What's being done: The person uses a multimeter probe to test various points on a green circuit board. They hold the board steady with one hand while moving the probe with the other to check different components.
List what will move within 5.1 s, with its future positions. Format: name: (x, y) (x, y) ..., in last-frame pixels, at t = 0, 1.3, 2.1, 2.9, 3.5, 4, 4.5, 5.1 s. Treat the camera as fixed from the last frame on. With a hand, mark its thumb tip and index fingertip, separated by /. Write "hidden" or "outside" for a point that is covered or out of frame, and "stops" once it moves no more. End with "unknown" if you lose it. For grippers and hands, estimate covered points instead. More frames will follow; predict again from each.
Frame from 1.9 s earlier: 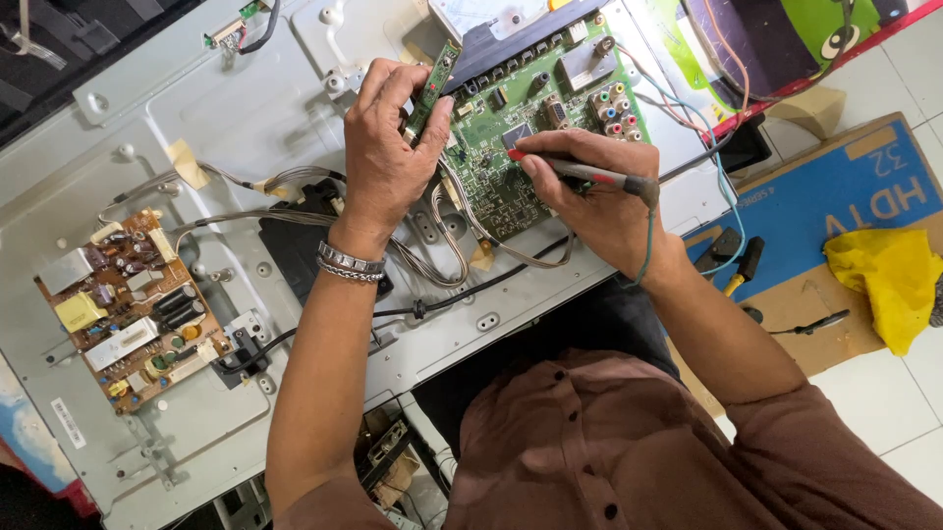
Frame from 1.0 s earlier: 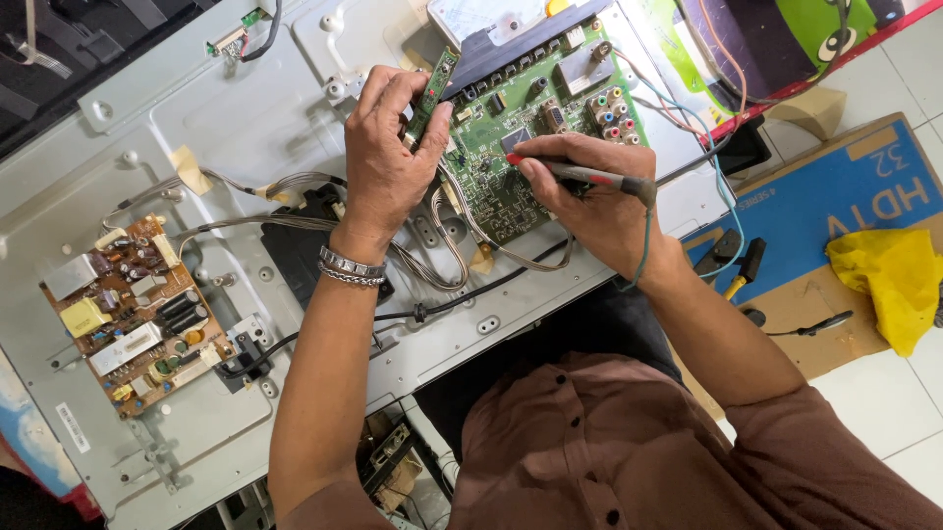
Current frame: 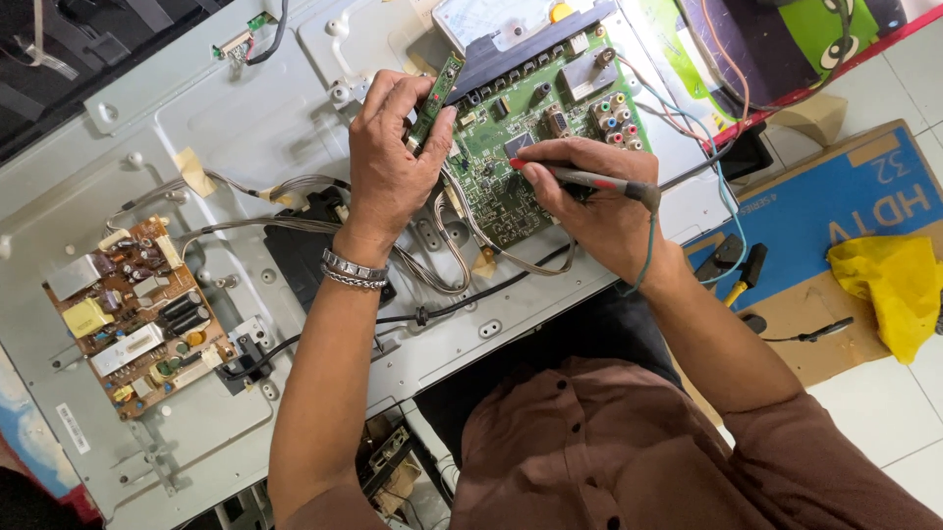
red and grey multimeter probe: (586, 180) (585, 201) (585, 200) (585, 198) (584, 204) (588, 205) (599, 195) (613, 140)
right hand: (526, 168)/(521, 156) (523, 188)/(517, 182) (524, 188)/(517, 182) (524, 188)/(519, 180) (522, 198)/(518, 182) (525, 196)/(520, 186) (540, 186)/(531, 167) (546, 133)/(539, 121)

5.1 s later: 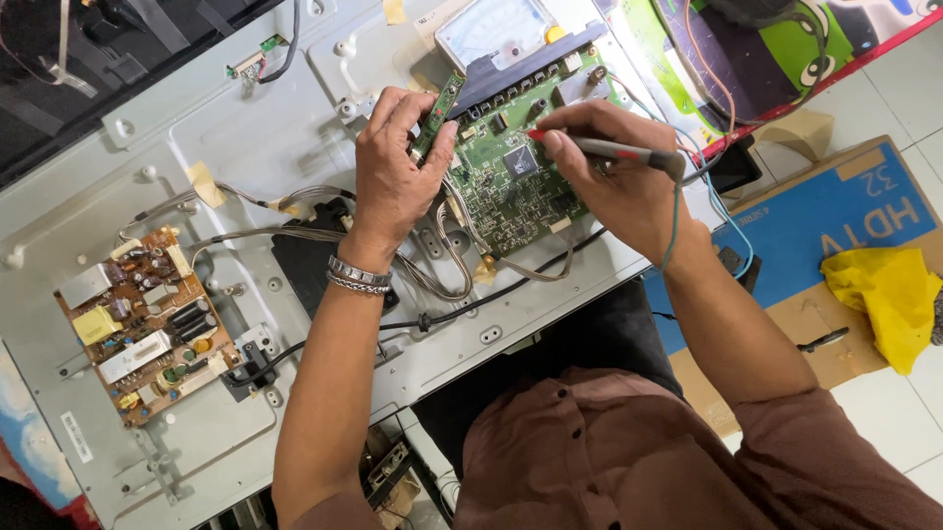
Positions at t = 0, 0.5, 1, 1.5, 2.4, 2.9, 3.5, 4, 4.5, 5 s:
red and grey multimeter probe: (607, 149) (611, 153) (618, 156) (621, 145) (615, 142) (613, 139) (617, 138) (593, 165) (586, 183) (584, 180)
right hand: (544, 142)/(537, 132) (550, 159)/(545, 143) (554, 164)/(551, 149) (560, 156)/(557, 135) (552, 151)/(552, 139) (549, 152)/(545, 140) (552, 144)/(554, 137) (535, 169)/(531, 148) (528, 177)/(524, 168) (525, 177)/(522, 166)

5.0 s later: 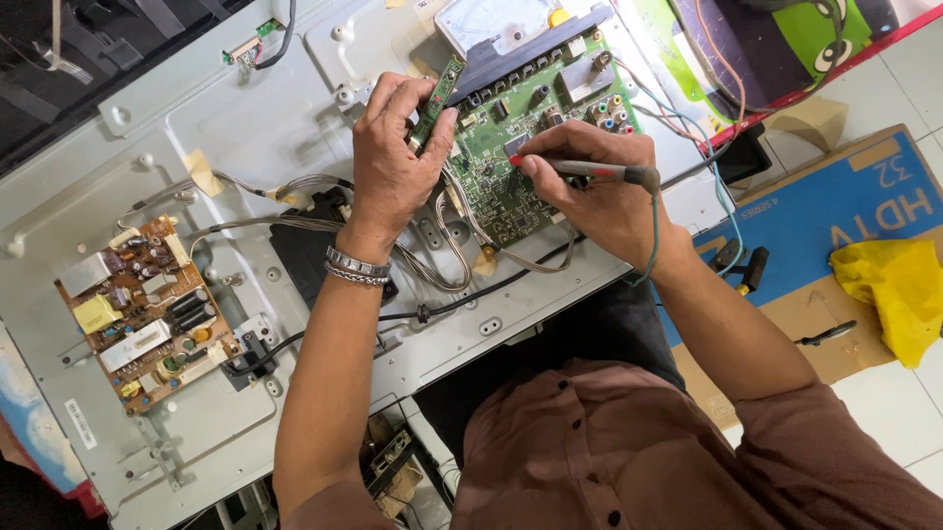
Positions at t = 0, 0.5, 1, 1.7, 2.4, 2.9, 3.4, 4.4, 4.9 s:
red and grey multimeter probe: (585, 169) (585, 168) (587, 168) (585, 193) (584, 190) (584, 191) (597, 187) (580, 208) (580, 205)
right hand: (525, 167)/(522, 155) (525, 167)/(521, 155) (524, 165)/(521, 155) (525, 181)/(521, 176) (522, 185)/(520, 178) (522, 183)/(520, 179) (536, 178)/(530, 163) (515, 206)/(512, 193) (515, 204)/(510, 194)

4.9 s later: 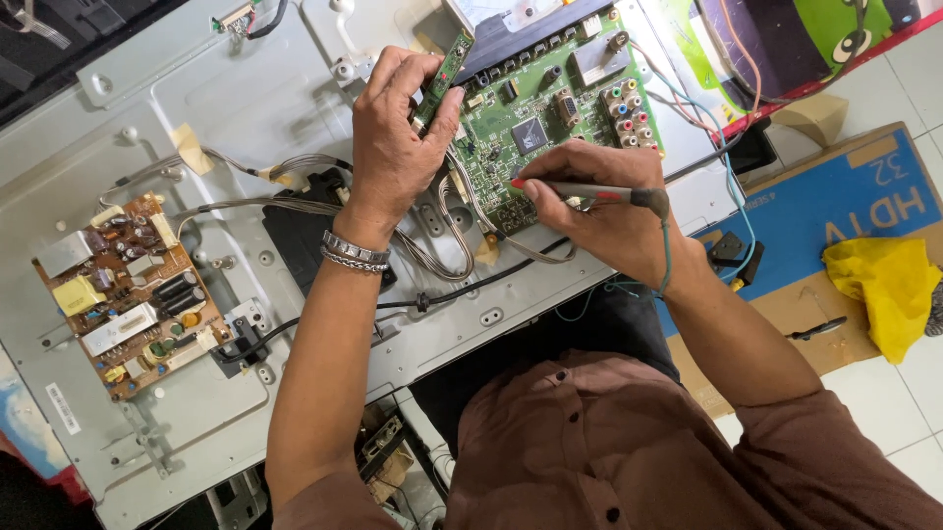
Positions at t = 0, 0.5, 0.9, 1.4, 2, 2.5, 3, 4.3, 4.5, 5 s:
red and grey multimeter probe: (592, 193) (589, 192) (588, 190) (589, 191) (598, 192) (664, 163) (587, 110) stops
right hand: (524, 190)/(519, 180) (521, 189)/(518, 180) (520, 190)/(518, 180) (521, 189)/(519, 182) (530, 195)/(526, 183) (592, 145)/(587, 127) (524, 103)/(522, 89) stops

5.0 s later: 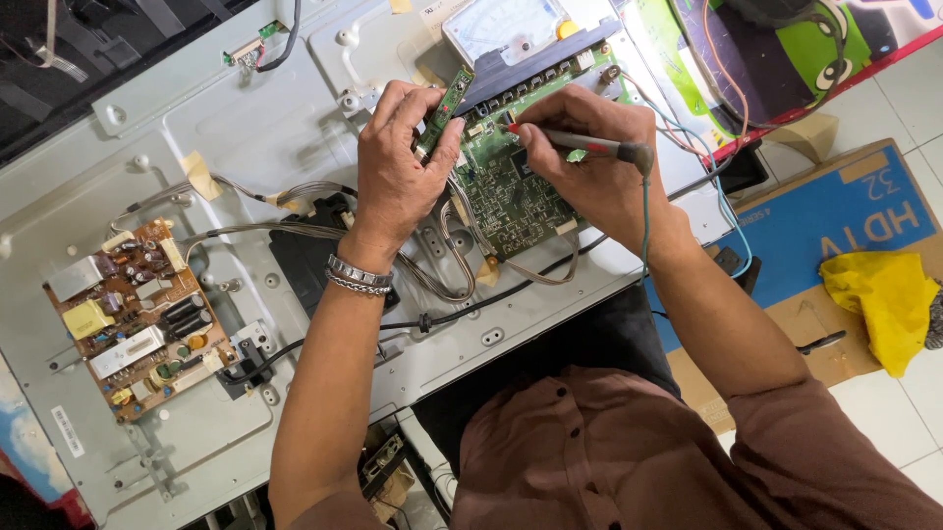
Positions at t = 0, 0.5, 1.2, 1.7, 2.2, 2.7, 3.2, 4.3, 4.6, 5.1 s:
red and grey multimeter probe: (578, 141) (579, 138) (577, 138) (585, 123) (580, 120) (579, 97) (587, 106) (571, 153) stops
right hand: (517, 138)/(519, 128) (513, 134)/(514, 127) (514, 138)/(515, 127) (514, 119)/(516, 117) (510, 118)/(513, 117) (508, 110)/(512, 110) (514, 115)/(523, 110) (513, 133)/(511, 125) (517, 128)/(510, 118) (517, 124)/(508, 118)

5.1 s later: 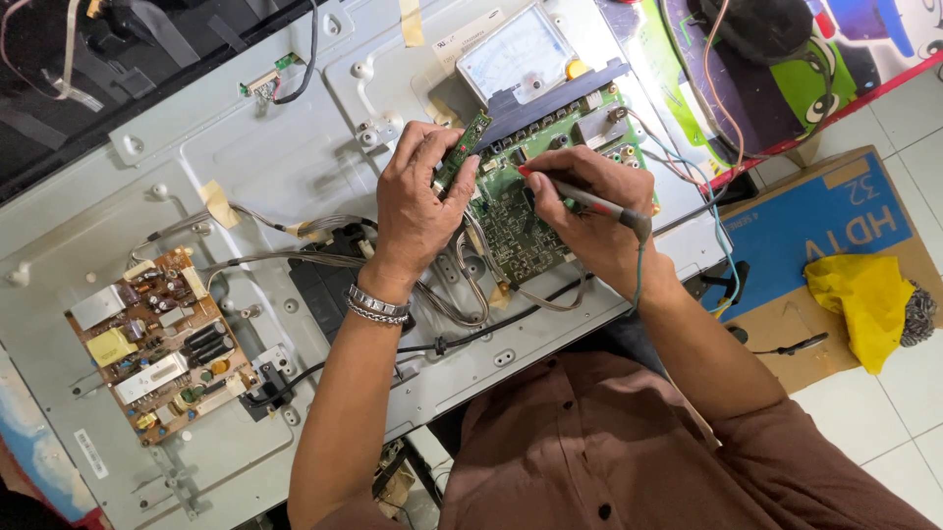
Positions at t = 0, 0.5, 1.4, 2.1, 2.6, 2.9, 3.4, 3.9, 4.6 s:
red and grey multimeter probe: (585, 197) (586, 197) (596, 162) (596, 162) (601, 165) (601, 165) (601, 165) (600, 169) (543, 209)
right hand: (534, 172)/(526, 165) (536, 168)/(527, 162) (533, 147)/(522, 146) (536, 146)/(526, 141) (538, 152)/(531, 149) (536, 149)/(529, 146) (536, 151)/(528, 148) (536, 155)/(529, 151) (513, 210)/(505, 179)

